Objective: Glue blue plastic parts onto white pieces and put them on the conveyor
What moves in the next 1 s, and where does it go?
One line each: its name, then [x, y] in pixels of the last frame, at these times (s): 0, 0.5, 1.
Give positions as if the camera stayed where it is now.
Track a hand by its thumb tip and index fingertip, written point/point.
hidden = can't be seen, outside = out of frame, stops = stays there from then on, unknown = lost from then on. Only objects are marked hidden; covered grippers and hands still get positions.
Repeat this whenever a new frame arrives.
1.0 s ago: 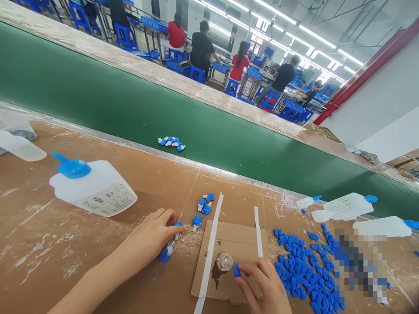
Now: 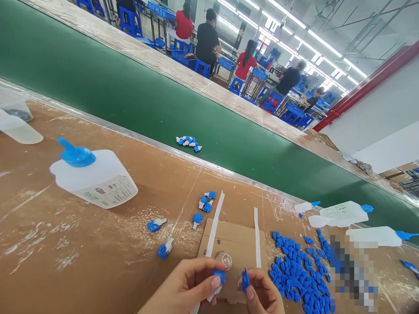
blue and white plastic piece: [217, 282] [204, 259] [194, 242]

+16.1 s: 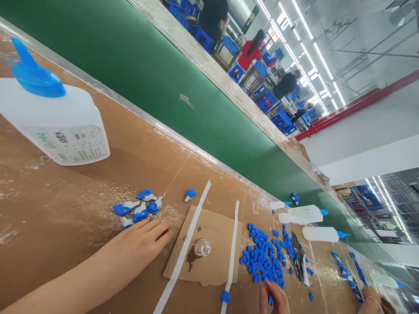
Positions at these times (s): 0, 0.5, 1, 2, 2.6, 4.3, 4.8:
blue and white plastic piece: hidden [169, 242] [163, 239] [166, 240] [177, 249] [181, 219] [187, 195]
small blue plastic part: [225, 297] [229, 297] [232, 292] [225, 293] [216, 264] hidden hidden
right hand: [255, 287]/[254, 282] [242, 301]/[232, 291] [235, 301]/[232, 290] [229, 300]/[223, 292] [217, 272]/[213, 268] [245, 271]/[238, 265] [245, 280]/[236, 273]

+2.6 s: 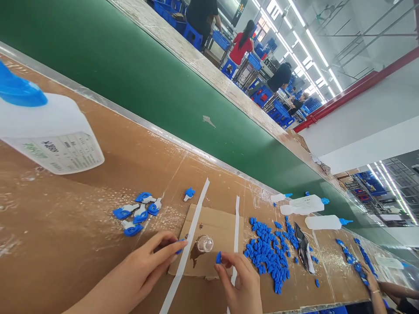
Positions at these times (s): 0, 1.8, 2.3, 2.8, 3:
blue and white plastic piece: [180, 247] [182, 218] [186, 194] stops
blue and white plastic piece: hidden hidden [152, 203] [169, 229] [166, 244]
left hand: [166, 253]/[189, 243] [186, 216]/[186, 215] [164, 195]/[162, 194] [172, 228]/[165, 234] [162, 243]/[165, 245]
right hand: [220, 266]/[216, 263] [249, 263]/[242, 259] [250, 273]/[241, 266] [250, 278]/[247, 272] [252, 275]/[248, 271]

